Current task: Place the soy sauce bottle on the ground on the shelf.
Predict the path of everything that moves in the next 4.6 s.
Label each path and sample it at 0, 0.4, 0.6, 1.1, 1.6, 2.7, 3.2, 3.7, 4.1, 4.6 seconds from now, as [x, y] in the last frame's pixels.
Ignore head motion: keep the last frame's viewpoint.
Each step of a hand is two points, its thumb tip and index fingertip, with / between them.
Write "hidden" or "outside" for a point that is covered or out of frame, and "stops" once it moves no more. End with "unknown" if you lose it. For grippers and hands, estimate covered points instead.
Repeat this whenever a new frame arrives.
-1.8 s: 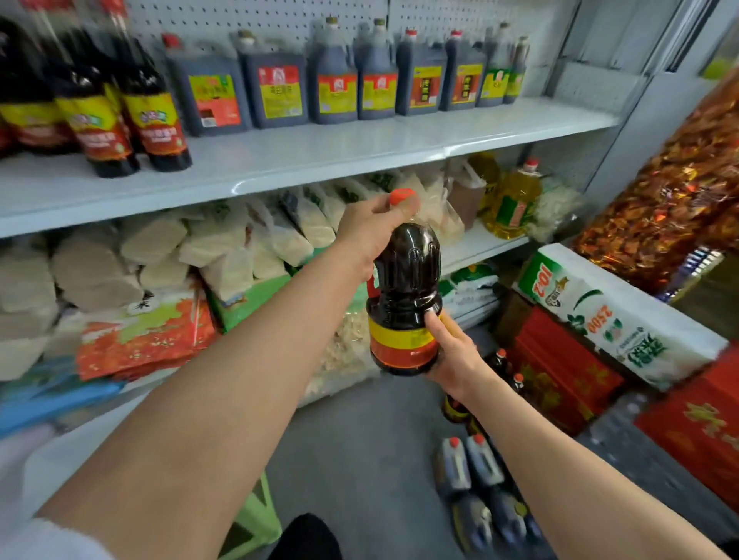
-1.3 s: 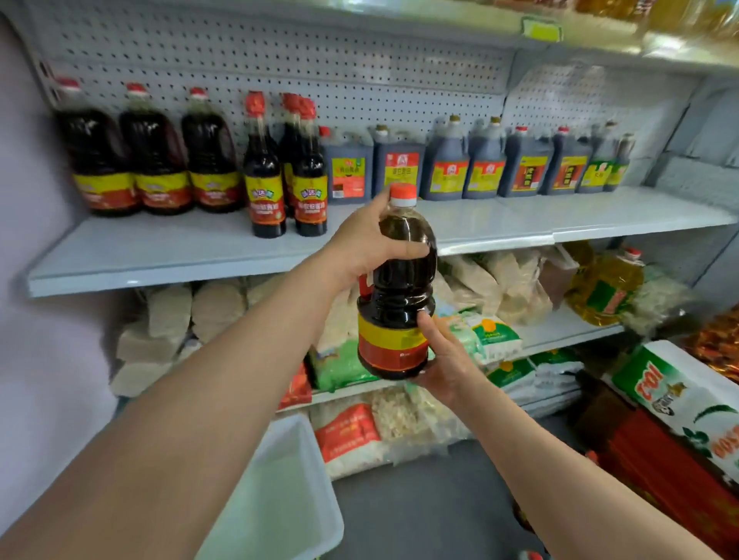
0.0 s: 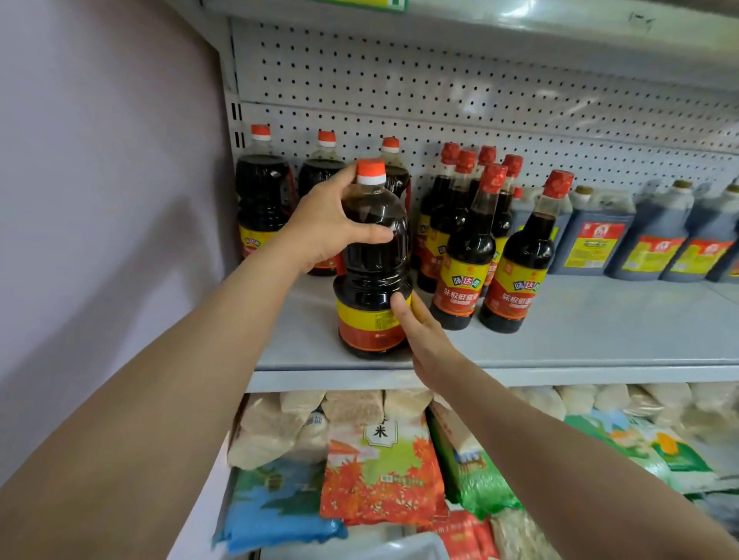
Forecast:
large soy sauce bottle with red cap: [373, 266] [369, 265] [368, 264] [338, 255] [327, 249] [278, 239] [272, 223] [265, 229] [264, 253] [264, 253]
left hand: [396, 241]/[383, 171] [384, 239]/[381, 169] [384, 233]/[343, 184] [312, 259]/[300, 256] [334, 311]/[292, 254] [271, 305]/[237, 266] [269, 291]/[230, 259] [269, 290]/[221, 262] [391, 325]/[333, 301] outside/[733, 471]
right hand: [388, 296]/[386, 280] [380, 297]/[383, 290] [376, 298]/[378, 280] [346, 318]/[348, 305] [361, 268]/[346, 271] [288, 299]/[296, 270] [285, 284]/[291, 258] [330, 296]/[332, 288] [483, 343]/[485, 325] outside

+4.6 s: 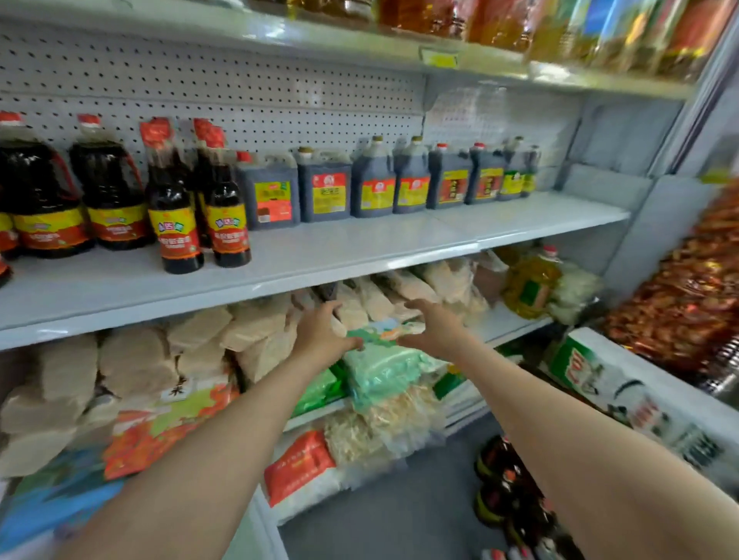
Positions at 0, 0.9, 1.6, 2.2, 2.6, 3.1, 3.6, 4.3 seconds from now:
large soy sauce bottle with red cap: [494, 500] [494, 500] [494, 500] [494, 500] [501, 499] [500, 501] [492, 482] [489, 480]
left hand: [366, 343]/[342, 306] [535, 404]/[519, 372] [512, 421]/[509, 405] [505, 476]/[508, 465] [510, 479]/[520, 473] [509, 482]/[512, 476] [494, 460]/[494, 456] [489, 454]/[489, 453]
right hand: [395, 343]/[407, 308] [560, 419]/[576, 398] [537, 450]/[557, 456] [502, 498]/[512, 507] [485, 497]/[512, 505] [481, 499]/[513, 502] [477, 493]/[504, 485] [473, 487]/[504, 484]

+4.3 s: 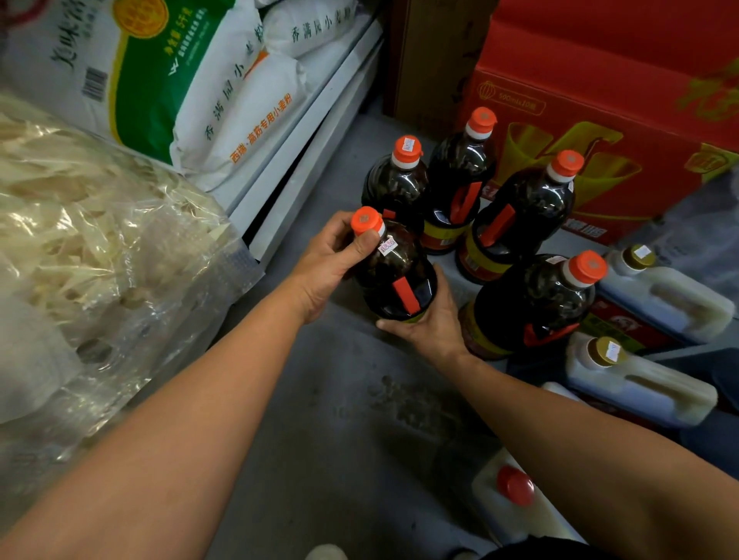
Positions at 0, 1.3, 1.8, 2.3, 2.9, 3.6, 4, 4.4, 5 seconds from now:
large soy sauce bottle with red cap: [393, 271] [410, 278] [402, 284] [398, 281] [383, 272] [377, 310] [382, 306] hidden hidden
left hand: [381, 233]/[378, 225] [427, 261]/[422, 227] [418, 273]/[404, 237] [419, 254]/[404, 234] [388, 213]/[378, 210] [384, 218]/[371, 237] unknown
right hand: [374, 321]/[428, 265] [387, 326]/[426, 258] [382, 335]/[431, 260] [384, 334]/[422, 268] [375, 328]/[409, 267] [374, 391]/[395, 324] outside/[417, 362] unknown

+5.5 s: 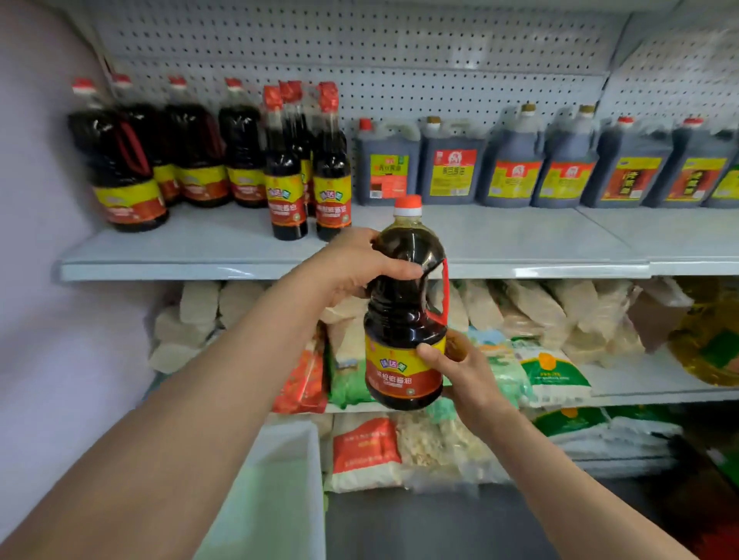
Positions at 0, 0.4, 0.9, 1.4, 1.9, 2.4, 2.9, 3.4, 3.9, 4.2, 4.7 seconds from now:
large soy sauce bottle with red cap: [406, 307] [177, 177] [119, 163] [126, 152] [139, 148] [131, 140] [161, 156] hidden hidden hidden hidden
left hand: [421, 272]/[403, 250] [224, 165]/[220, 145] [170, 151]/[162, 130] [171, 140]/[159, 123] [169, 135]/[159, 118] [182, 171]/[147, 149] [363, 282]/[353, 256] [592, 425]/[570, 375] [681, 478]/[671, 438] [683, 468]/[678, 442] [661, 531]/[659, 512]
right hand: [418, 352]/[421, 332] [242, 245]/[254, 227] [187, 220]/[207, 206] [174, 204]/[201, 190] [177, 192]/[205, 183] [240, 226]/[260, 225] [402, 299]/[426, 274] [652, 455]/[678, 425] outside outside outside

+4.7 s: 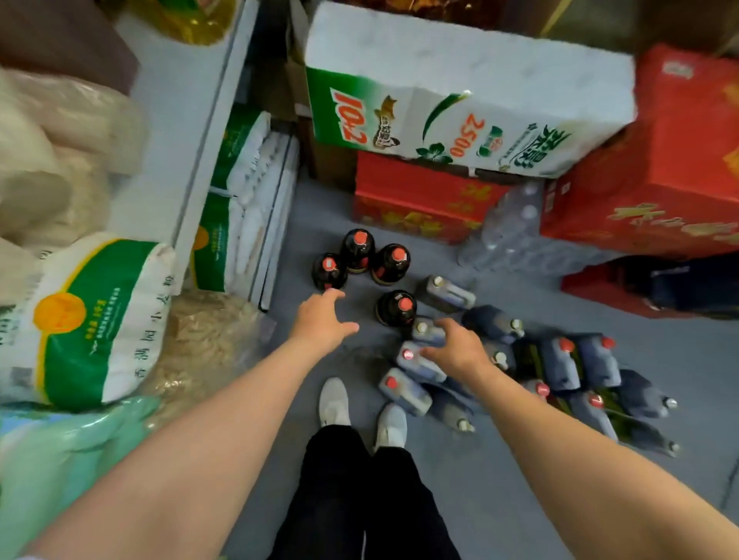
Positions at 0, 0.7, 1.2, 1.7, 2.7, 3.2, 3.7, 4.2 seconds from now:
large soy sauce bottle with red cap: [396, 308] [399, 308] [398, 308] [383, 300] [375, 295] [363, 311] [372, 313] [354, 333]
left hand: [359, 325]/[341, 294] [399, 318]/[394, 296] [403, 314]/[408, 300] [379, 301]/[385, 287] [365, 291]/[368, 279] [363, 291]/[363, 282] [372, 290]/[370, 287] [359, 307]/[353, 303]
right hand: [420, 349]/[435, 328] [400, 348]/[412, 343] [400, 350]/[409, 340] [384, 333]/[405, 319] [382, 306]/[395, 292] [367, 324]/[383, 310] [361, 339]/[379, 316] [350, 350]/[360, 334]

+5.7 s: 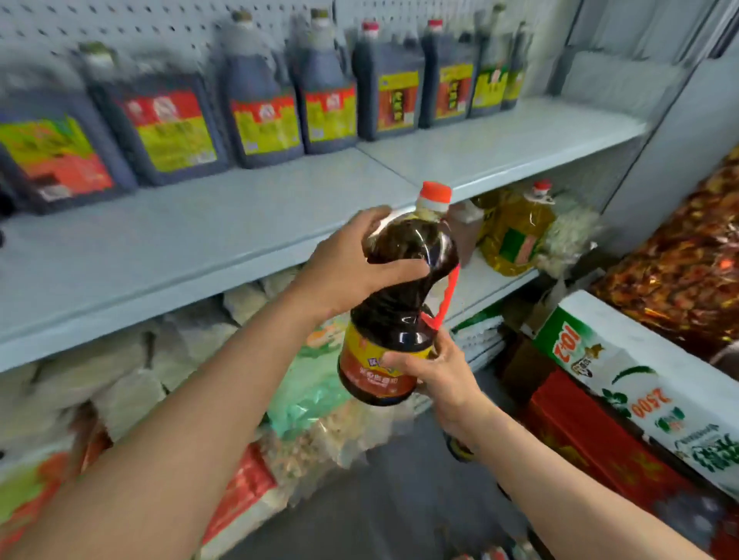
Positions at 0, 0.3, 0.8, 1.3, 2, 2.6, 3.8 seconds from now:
large soy sauce bottle with red cap: [401, 300] [160, 177] outside outside outside outside hidden
left hand: [430, 273]/[398, 217] [127, 232]/[131, 149] outside outside outside outside [389, 296]/[368, 265]
right hand: [381, 369]/[397, 321] [154, 294]/[190, 229] outside outside outside outside [436, 297]/[444, 264]

